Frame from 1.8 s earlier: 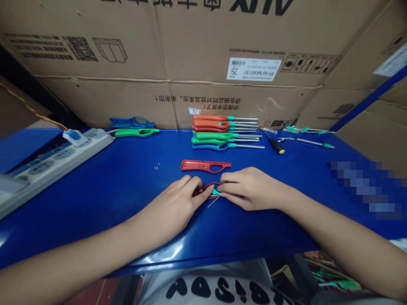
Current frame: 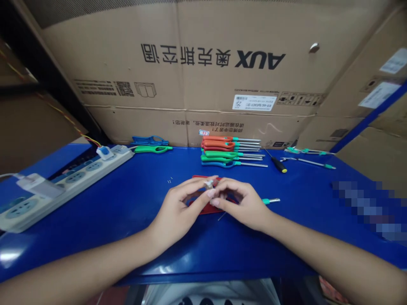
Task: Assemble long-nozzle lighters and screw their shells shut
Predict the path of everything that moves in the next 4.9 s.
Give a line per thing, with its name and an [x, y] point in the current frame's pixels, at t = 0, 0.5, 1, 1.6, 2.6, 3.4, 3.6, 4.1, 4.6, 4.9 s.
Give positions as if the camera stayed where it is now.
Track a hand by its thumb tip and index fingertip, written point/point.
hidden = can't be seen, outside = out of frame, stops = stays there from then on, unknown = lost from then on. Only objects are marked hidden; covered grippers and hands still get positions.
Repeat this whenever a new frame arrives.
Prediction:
red lighter body with teal trigger and long nozzle: [214, 208] [220, 204] [223, 202] stops
small clear gas tank: [208, 184] [205, 197] [209, 196] [211, 199] stops
left hand: [214, 191]/[220, 190] [213, 200]/[214, 196] [214, 196]/[214, 198] [217, 200]/[219, 199] [218, 201]/[220, 199] [219, 203]/[220, 202] [219, 203]/[220, 203] [220, 203]/[221, 205] [220, 203]/[223, 201] [221, 203]/[223, 199]
right hand: [211, 201]/[213, 197] [229, 215]/[225, 217] [222, 199]/[226, 200] [224, 200]/[219, 201] [224, 197]/[224, 202] [223, 197]/[225, 203] [222, 198]/[226, 204] stops

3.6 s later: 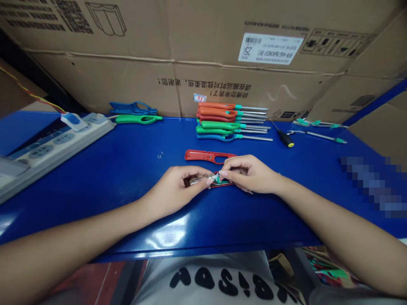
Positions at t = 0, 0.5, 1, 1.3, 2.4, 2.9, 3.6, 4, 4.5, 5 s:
small clear gas tank: [205, 179] [205, 179] [206, 179] [208, 179] [210, 177] [210, 171] [208, 172] [198, 184] stops
left hand: [216, 181]/[217, 181] [217, 181]/[218, 182] [217, 181]/[220, 179] [217, 182]/[221, 177] [213, 182]/[218, 177] [215, 176]/[217, 173] [211, 177]/[212, 173] [200, 186]/[202, 186] [203, 185]/[207, 188] [202, 186]/[205, 187]
right hand: [220, 175]/[224, 182] [218, 176]/[221, 181] [217, 176]/[222, 182] [217, 177]/[221, 183] [219, 171]/[223, 175] [218, 160]/[222, 167] [219, 159]/[223, 170] [222, 155]/[222, 166] [221, 165]/[216, 168] [219, 187]/[208, 182]

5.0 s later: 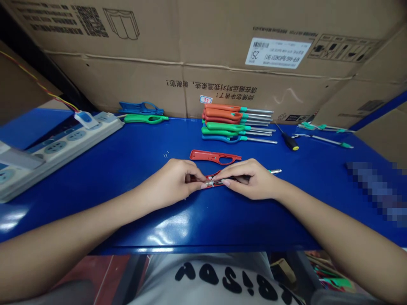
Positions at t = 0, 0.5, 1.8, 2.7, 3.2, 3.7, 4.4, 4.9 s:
left hand: [207, 185]/[209, 186] [208, 186]/[209, 186] [206, 185]/[208, 187] [207, 186]/[206, 188] [211, 187]/[213, 185] [211, 188]/[225, 185] [210, 187]/[226, 185] [210, 183]/[224, 180]
right hand: [223, 187]/[213, 182] [224, 185]/[212, 184] [229, 179]/[229, 178] [229, 181]/[230, 181] [235, 179]/[228, 181] [237, 178]/[230, 180] [239, 179]/[235, 183] [234, 165]/[228, 164]

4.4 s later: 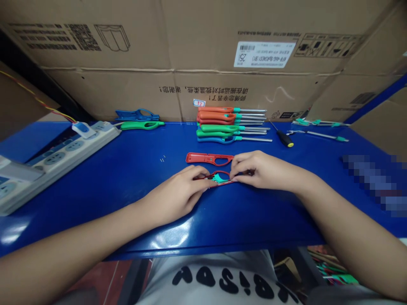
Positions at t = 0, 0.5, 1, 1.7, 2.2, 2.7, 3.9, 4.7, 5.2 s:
red lighter body with teal trigger and long nozzle: [220, 179] [221, 176] [221, 176] [220, 176] [221, 176] [221, 176] [221, 170] [221, 171] [207, 160]
red lighter shell cover: [211, 158] [212, 159] [214, 159] [213, 159] [213, 173] [212, 176] [211, 169] [209, 174] [198, 162]
left hand: [206, 189]/[222, 185] [206, 185]/[220, 181] [205, 185]/[222, 182] [202, 173]/[211, 155] [207, 183]/[210, 173] [206, 185]/[207, 177] [205, 175]/[202, 174] [211, 167]/[207, 184] [197, 156]/[192, 173]
right hand: [235, 179]/[231, 184] [230, 165]/[224, 165] [230, 166]/[228, 166] [228, 157]/[230, 157] [223, 182]/[219, 168] [221, 183]/[218, 171] [224, 173]/[227, 170] [230, 175]/[222, 173] [241, 151]/[240, 137]

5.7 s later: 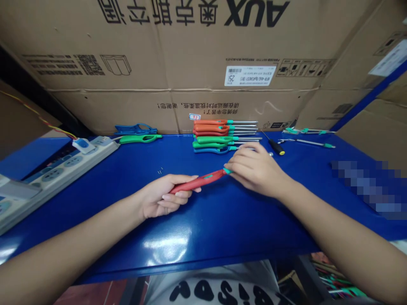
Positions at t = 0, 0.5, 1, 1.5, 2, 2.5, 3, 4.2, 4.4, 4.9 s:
red lighter body with teal trigger and long nozzle: [211, 177] [208, 176] [210, 182] [214, 183] [225, 187] [229, 189] [224, 195] [236, 188] stops
red lighter shell cover: [200, 181] [197, 179] [201, 187] [204, 185] [213, 187] [217, 189] [214, 196] [225, 189] stops
black and yellow screwdriver: [275, 147] [275, 147] [275, 147] [275, 147] [275, 147] [284, 132] [156, 168] [210, 154] [213, 153] [207, 156]
tiny silver screw: [158, 172] [158, 172] [158, 172] [158, 172] [158, 172] [158, 172] [158, 172] [205, 180] [206, 180] [207, 184]
left hand: [193, 177]/[197, 190] [194, 173]/[196, 189] [195, 184]/[200, 196] [207, 182]/[201, 190] [202, 196]/[204, 183] [201, 196]/[207, 187] [204, 206]/[207, 200] [206, 185]/[205, 179] [204, 184]/[205, 185] [207, 188]/[209, 189]
right hand: [231, 168]/[229, 169] [229, 170]/[223, 165] [229, 175]/[223, 174] [228, 177]/[231, 176] [260, 147]/[264, 149] [279, 133]/[278, 130] [184, 161]/[186, 159] [234, 129]/[232, 146] [236, 128]/[232, 146] [232, 130]/[231, 147]

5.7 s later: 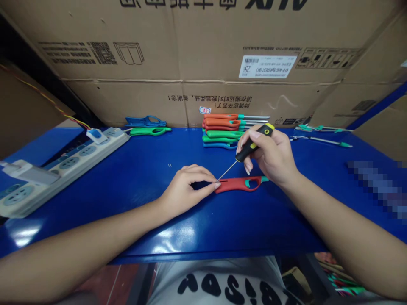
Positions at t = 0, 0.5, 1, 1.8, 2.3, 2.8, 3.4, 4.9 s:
red lighter body with teal trigger and long nozzle: [248, 183] [248, 183] [243, 185] [245, 184] [242, 186] [235, 185] [235, 186] [247, 184]
black and yellow screwdriver: [249, 147] [248, 149] [231, 155] [239, 148] [232, 153] [230, 154] [227, 153] [234, 156]
tiny silver screw: [218, 181] [219, 181] [222, 190] [221, 179] [218, 184] stops
left hand: [220, 185]/[221, 187] [220, 187]/[222, 189] [223, 198]/[225, 200] [224, 198]/[226, 178] [218, 193]/[225, 182] [219, 193]/[224, 187] stops
right hand: [248, 131]/[247, 145] [247, 134]/[245, 148] [229, 168]/[222, 128] [229, 158]/[236, 121] [223, 164]/[227, 130] [223, 168]/[218, 132] [221, 164]/[209, 124] [219, 157]/[216, 138]

